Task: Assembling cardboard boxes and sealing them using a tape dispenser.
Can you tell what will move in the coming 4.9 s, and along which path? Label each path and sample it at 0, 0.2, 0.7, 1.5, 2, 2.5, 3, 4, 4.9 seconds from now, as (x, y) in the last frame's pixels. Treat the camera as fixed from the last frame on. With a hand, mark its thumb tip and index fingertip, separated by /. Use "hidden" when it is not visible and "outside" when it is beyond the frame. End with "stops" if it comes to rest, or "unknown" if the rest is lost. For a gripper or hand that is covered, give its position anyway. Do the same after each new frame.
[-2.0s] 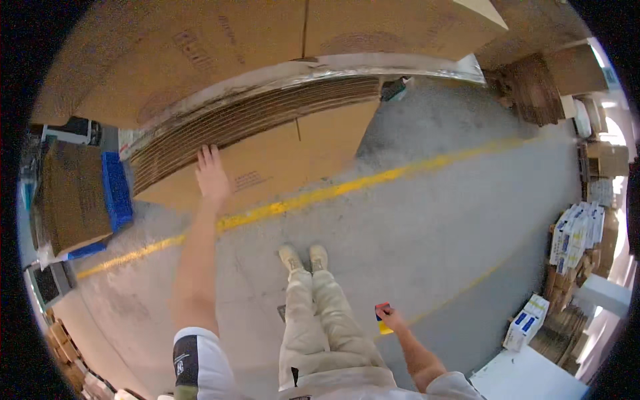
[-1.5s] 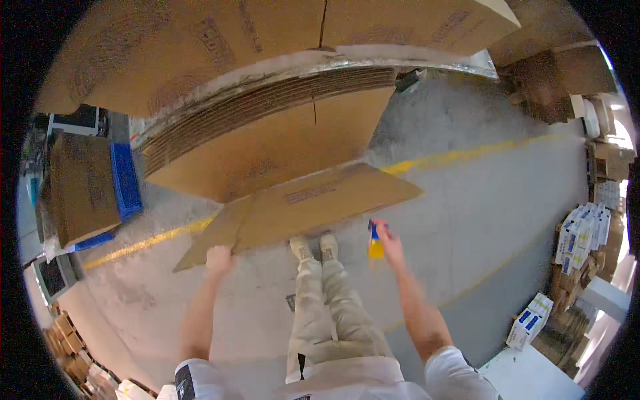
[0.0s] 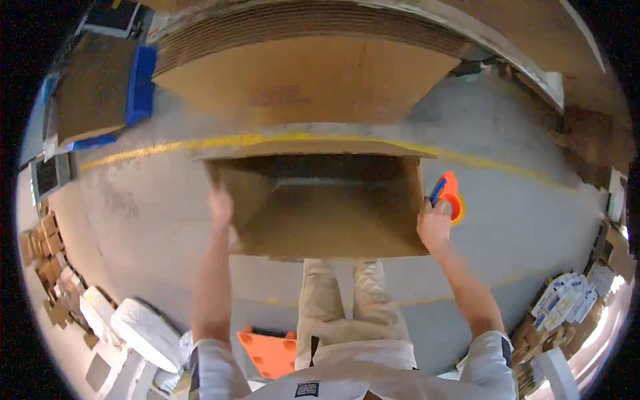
orange and blue tape dispenser: (447, 198) (433, 196) (431, 192) (429, 198) (422, 189) (438, 187) (436, 188) (355, 207) (363, 205)
brown cardboard box: (318, 203) (324, 206) (325, 205) (329, 195) (313, 197) (317, 190) (323, 187) (305, 186) (387, 185)
left hand: (224, 181)/(215, 178) (277, 192)/(254, 177) (280, 240)/(270, 225) (246, 176)/(235, 159) (248, 202)/(225, 196) (259, 193)/(231, 190) (298, 188)/(265, 185) (332, 195)/(337, 193) (292, 181)/(293, 187)
right hand: (419, 212)/(430, 205) (404, 212)/(423, 203) (398, 204)/(418, 192) (409, 201)/(420, 194) (408, 197)/(419, 183) (417, 197)/(430, 190) (424, 202)/(435, 183) (379, 226)/(361, 203) (387, 223)/(362, 203)

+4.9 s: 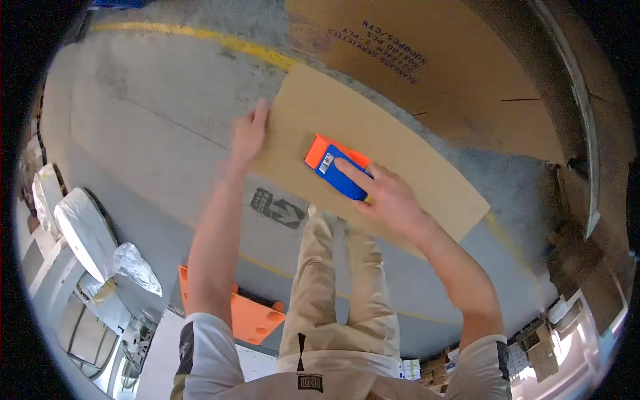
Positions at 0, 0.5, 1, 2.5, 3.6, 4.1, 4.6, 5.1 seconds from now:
orange and blue tape dispenser: (338, 167) (368, 193) (389, 218) (325, 183) hidden (527, 250) (539, 229) (538, 187)
brown cardboard box: (370, 160) (316, 146) (303, 161) (250, 130) (570, 178) hidden hidden hidden
left hand: (262, 105)/(260, 115) (223, 98)/(223, 110) (212, 113)/(213, 119) (191, 110)/(187, 114) unknown
right hand: (357, 203)/(338, 163) (384, 223)/(373, 195) (401, 243)/(393, 218) (349, 187)/(348, 193) (414, 282)/(404, 251) (559, 264)/(545, 241) (564, 236)/(551, 222) (547, 191)/(536, 183)

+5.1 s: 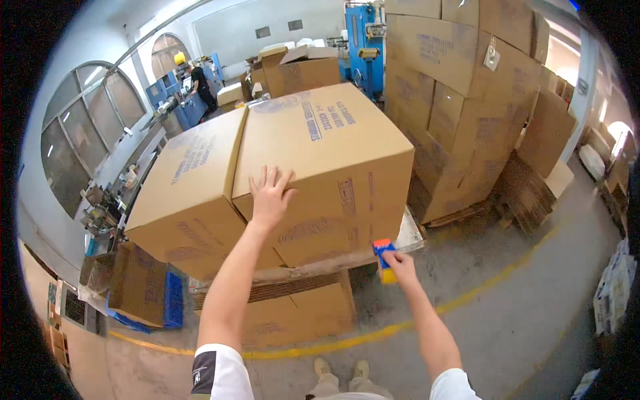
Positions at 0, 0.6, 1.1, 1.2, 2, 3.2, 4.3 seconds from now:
orange and blue tape dispenser: (386, 260) outside outside (385, 398) (398, 370) (400, 354) (403, 361)
brown cardboard box: (322, 160) (335, 218) (335, 218) (335, 218) hidden hidden hidden
brown cardboard box: (290, 318) (290, 318) (286, 318) (287, 326) (350, 373) (333, 378) (330, 371)
left hand: (295, 189)/(291, 171) (301, 311)/(298, 298) (279, 329)/(274, 311) (272, 336)/(271, 318) (335, 391)/(332, 386) (302, 380)/(281, 373) (299, 379)/(285, 368)
right hand: (387, 255)/(386, 259) outside outside/(394, 398) outside/(389, 392) (397, 360)/(400, 362) (381, 367)/(391, 356) (388, 368)/(399, 365)

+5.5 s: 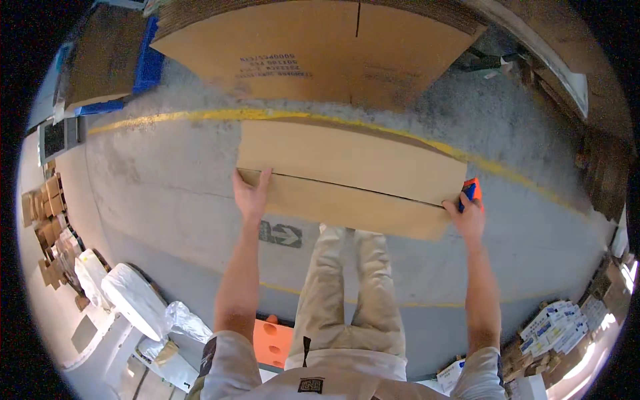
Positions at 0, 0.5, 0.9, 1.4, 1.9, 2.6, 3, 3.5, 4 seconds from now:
orange and blue tape dispenser: (471, 194) (454, 189) (371, 200) (374, 201) (388, 203) (403, 206) (475, 217) (488, 223) (502, 223)
brown cardboard box: (350, 180) (333, 171) (335, 175) (331, 170) (331, 170) (395, 178) (365, 178) (384, 184) (382, 181)
left hand: (272, 171)/(248, 166) (303, 163)/(269, 158) (304, 169)/(273, 161) (353, 181)/(360, 183) (280, 161)/(283, 165) (288, 154)/(290, 167) (260, 149)/(262, 158) (420, 225)/(412, 193) (407, 220)/(401, 187)
right hand: (447, 205)/(464, 194) (433, 205)/(448, 187) (388, 224)/(379, 197) (395, 224)/(380, 200) (411, 226)/(388, 199) (425, 236)/(406, 203) (489, 237)/(479, 212) (504, 244)/(494, 219) (505, 241)/(499, 218)

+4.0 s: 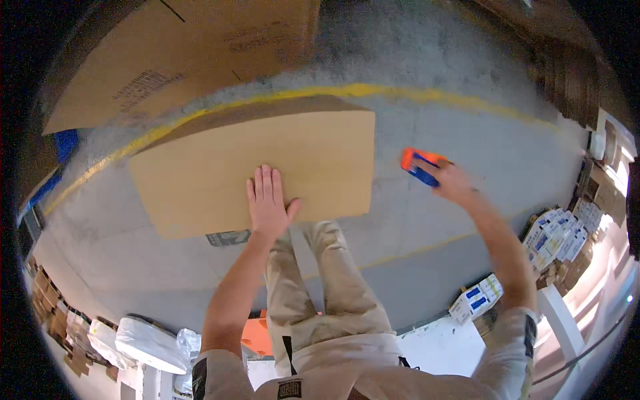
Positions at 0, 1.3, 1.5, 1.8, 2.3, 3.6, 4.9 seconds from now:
orange and blue tape dispenser: (424, 167) (390, 240) (431, 274) hidden (383, 230) (368, 278) (364, 212)
brown cardboard box: (190, 58) (190, 58) (190, 58) (190, 58) (190, 58) (190, 58) (280, 181)
right hand: (436, 187)/(418, 163) (406, 221)/(370, 210) (507, 267)/(442, 228) unknown

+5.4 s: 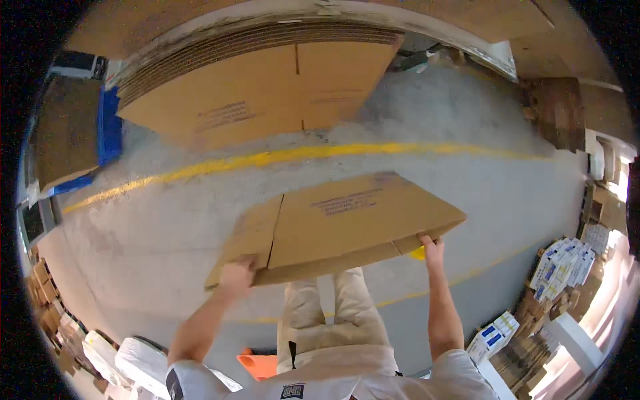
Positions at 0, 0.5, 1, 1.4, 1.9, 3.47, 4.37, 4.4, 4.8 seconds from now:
orange and blue tape dispenser: (420, 250) (435, 196) (413, 207) (412, 199) (397, 210) (414, 198) (336, 227) (337, 226) (331, 232)
brown cardboard box: (335, 225) (303, 210) (311, 219) (308, 218) (296, 213) (305, 215) (285, 210) stops
left hand: (260, 268)/(259, 255) (191, 204)/(194, 213) (263, 219)/(238, 203) (261, 271)/(244, 249) (258, 224)/(234, 202) (267, 214)/(237, 218) (309, 218)/(317, 216) (311, 218)/(318, 216) (286, 221)/(290, 220)
right hand: (427, 236)/(427, 233) (424, 221)/(428, 212) (390, 223)/(409, 206) (384, 217)/(399, 195) (394, 212)/(396, 213) (393, 216)/(401, 197) (358, 242)/(342, 225) (359, 243)/(342, 225) (364, 239)/(340, 225)

